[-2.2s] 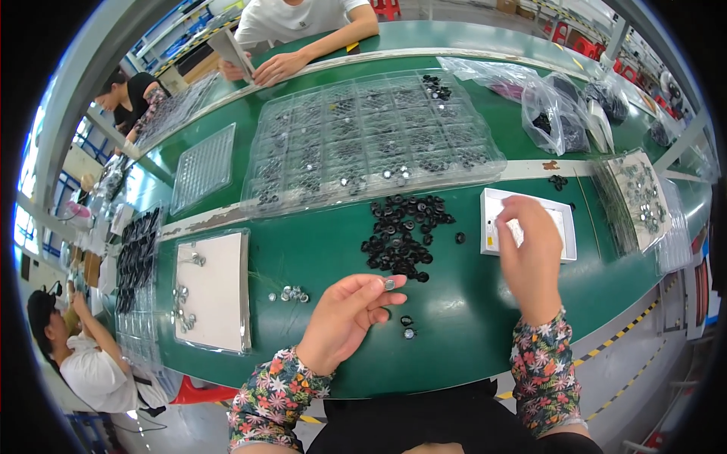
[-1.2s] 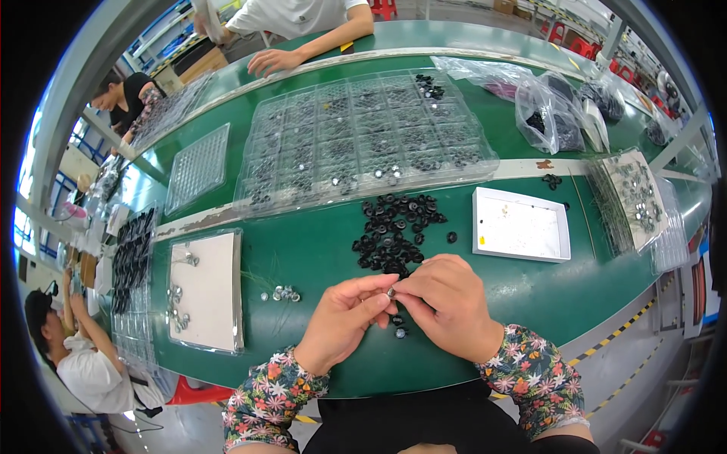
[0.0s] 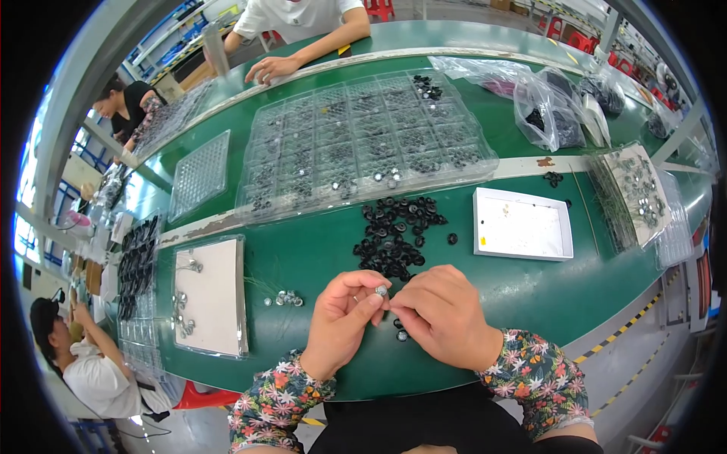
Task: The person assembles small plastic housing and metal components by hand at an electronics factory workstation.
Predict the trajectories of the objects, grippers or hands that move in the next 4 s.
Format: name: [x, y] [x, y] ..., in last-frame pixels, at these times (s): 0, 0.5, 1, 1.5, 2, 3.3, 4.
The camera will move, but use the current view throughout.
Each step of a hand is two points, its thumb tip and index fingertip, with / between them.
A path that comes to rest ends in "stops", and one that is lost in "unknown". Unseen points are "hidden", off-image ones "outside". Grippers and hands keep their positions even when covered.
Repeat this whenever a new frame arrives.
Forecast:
small round silver metal component: [381, 292] [371, 292] [371, 297] [389, 308] [388, 308] [401, 293] [400, 295]
left hand: [381, 297]/[383, 282] [373, 301]/[376, 281] [371, 308]/[374, 290] [391, 321]/[398, 301] [387, 320]/[397, 299] [382, 293]/[395, 273] [389, 306]/[396, 282]
right hand: [406, 313]/[403, 302] [402, 316]/[403, 309] [410, 319]/[415, 293] [397, 322]/[404, 300] [397, 316]/[402, 302] [415, 299]/[416, 289] [412, 301]/[417, 293]

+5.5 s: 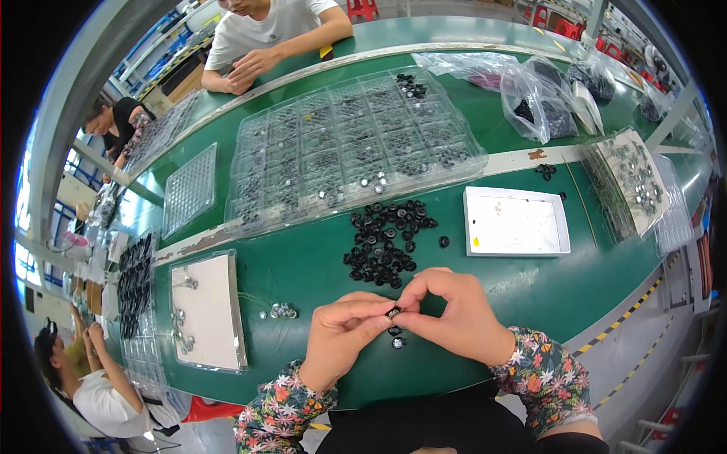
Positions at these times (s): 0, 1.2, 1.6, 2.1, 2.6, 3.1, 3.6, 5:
small round silver metal component: [393, 312] [381, 291] [384, 295] [387, 296] [379, 291] [376, 288] [373, 287] [383, 296]
small round black plastic housing: [393, 312] [381, 291] [384, 295] [387, 296] [379, 292] [377, 289] [373, 288] [383, 297]
left hand: [389, 325]/[393, 305] [376, 300]/[380, 281] [385, 303]/[388, 286] [389, 299]/[392, 291] [386, 304]/[392, 276] [384, 300]/[384, 274] [378, 298]/[383, 272] [386, 308]/[391, 286]
right hand: [403, 318]/[412, 307] [393, 304]/[400, 290] [401, 300]/[405, 294] [399, 300]/[410, 297] [399, 292]/[405, 288] [406, 295]/[402, 291] [411, 296]/[402, 288] [437, 281]/[435, 272]

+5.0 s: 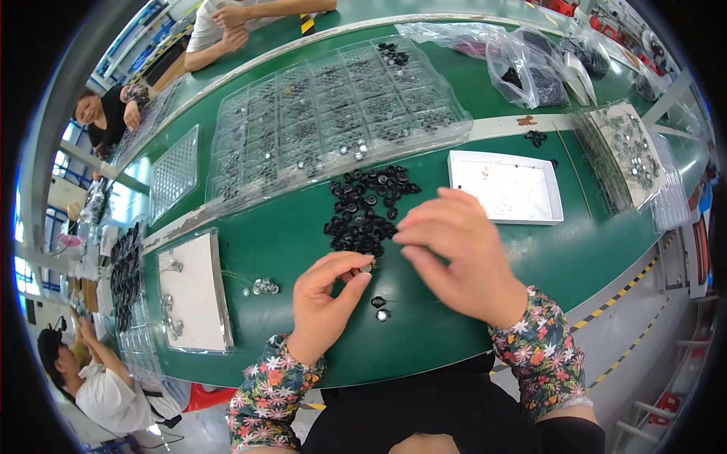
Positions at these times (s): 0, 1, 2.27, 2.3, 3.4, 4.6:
small round silver metal component: [366, 267] [383, 298] [375, 298] stops
small round black plastic housing: [366, 268] [384, 299] [375, 299] stops
bunch of silver components with thin wires: [265, 287] [265, 287] [273, 286] [274, 287] [290, 304] [261, 300]
small round silver metal component: hidden hidden hidden hidden [305, 290] [338, 274]
left hand: [369, 279]/[372, 256] [388, 309]/[392, 287] [290, 290]/[278, 279] [290, 291]/[278, 280] [312, 302]/[302, 289] [301, 290]/[294, 264]
right hand: [419, 249]/[416, 239] [415, 289]/[408, 289] [400, 292]/[399, 280] [400, 291]/[399, 279] [322, 288]/[313, 282] [356, 276]/[354, 268]

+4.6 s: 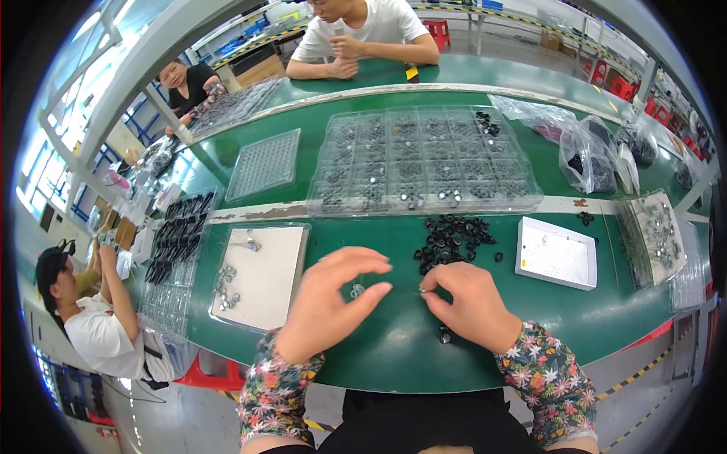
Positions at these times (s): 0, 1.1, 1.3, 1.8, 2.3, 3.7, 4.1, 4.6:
small round silver metal component: [423, 291] [428, 291] [427, 288] [427, 291] [428, 292] [410, 270] [409, 272] [424, 286]
left hand: [397, 293]/[398, 269] [424, 295]/[430, 284] [421, 296]/[433, 278] [423, 300]/[433, 285] [423, 301]/[433, 287] [405, 275]/[416, 262] [403, 276]/[414, 263] [422, 295]/[431, 280]
right hand: [437, 296]/[440, 288] [444, 293]/[445, 284] [442, 295]/[445, 284] [434, 304]/[447, 294] [440, 301]/[445, 298] [468, 281]/[475, 280] [469, 284]/[477, 282] [454, 283]/[451, 276]

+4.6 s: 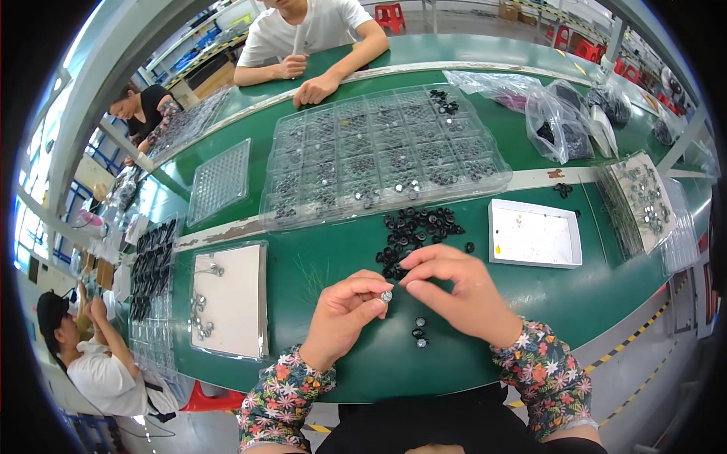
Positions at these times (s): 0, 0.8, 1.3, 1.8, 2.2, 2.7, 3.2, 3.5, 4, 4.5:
small round silver metal component: [386, 296] [398, 295] [392, 298] [390, 297] [391, 297] [395, 297] [395, 297] [391, 295] [396, 295] [401, 291]
right hand: [417, 289]/[414, 281] [408, 303]/[413, 295] [409, 303]/[408, 295] [411, 305]/[408, 297] [414, 306]/[405, 294] [415, 303]/[414, 297] [413, 301]/[414, 295] [414, 303]/[412, 296] [415, 296]/[418, 295] [425, 288]/[426, 283]

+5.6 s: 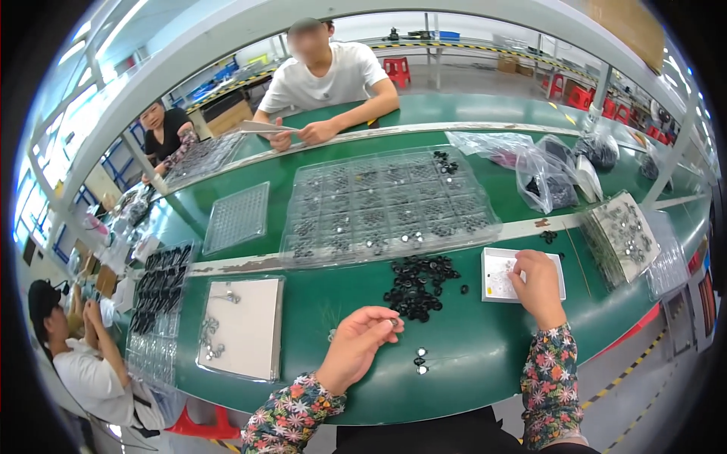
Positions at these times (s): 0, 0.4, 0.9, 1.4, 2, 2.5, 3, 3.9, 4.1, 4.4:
small round silver metal component: [396, 323] [397, 322] [397, 322] [400, 314] [400, 313] [435, 288] [436, 291] [424, 318] [423, 324] [426, 327]
left hand: [389, 323]/[396, 316] [390, 322]/[398, 313] [392, 325]/[399, 317] [389, 314]/[401, 306] [385, 314]/[402, 309] [386, 301]/[388, 279] [415, 324]/[414, 314] [410, 323]/[407, 308] [410, 327]/[407, 310] [410, 333]/[412, 310]
right hand: [518, 275]/[522, 273] [524, 265]/[523, 264] [433, 305]/[437, 301] [417, 313]/[420, 303] [415, 320]/[414, 308] [448, 291]/[450, 284] [448, 298]/[454, 286] [434, 327]/[430, 315] [430, 331]/[430, 317] [432, 335]/[433, 321]

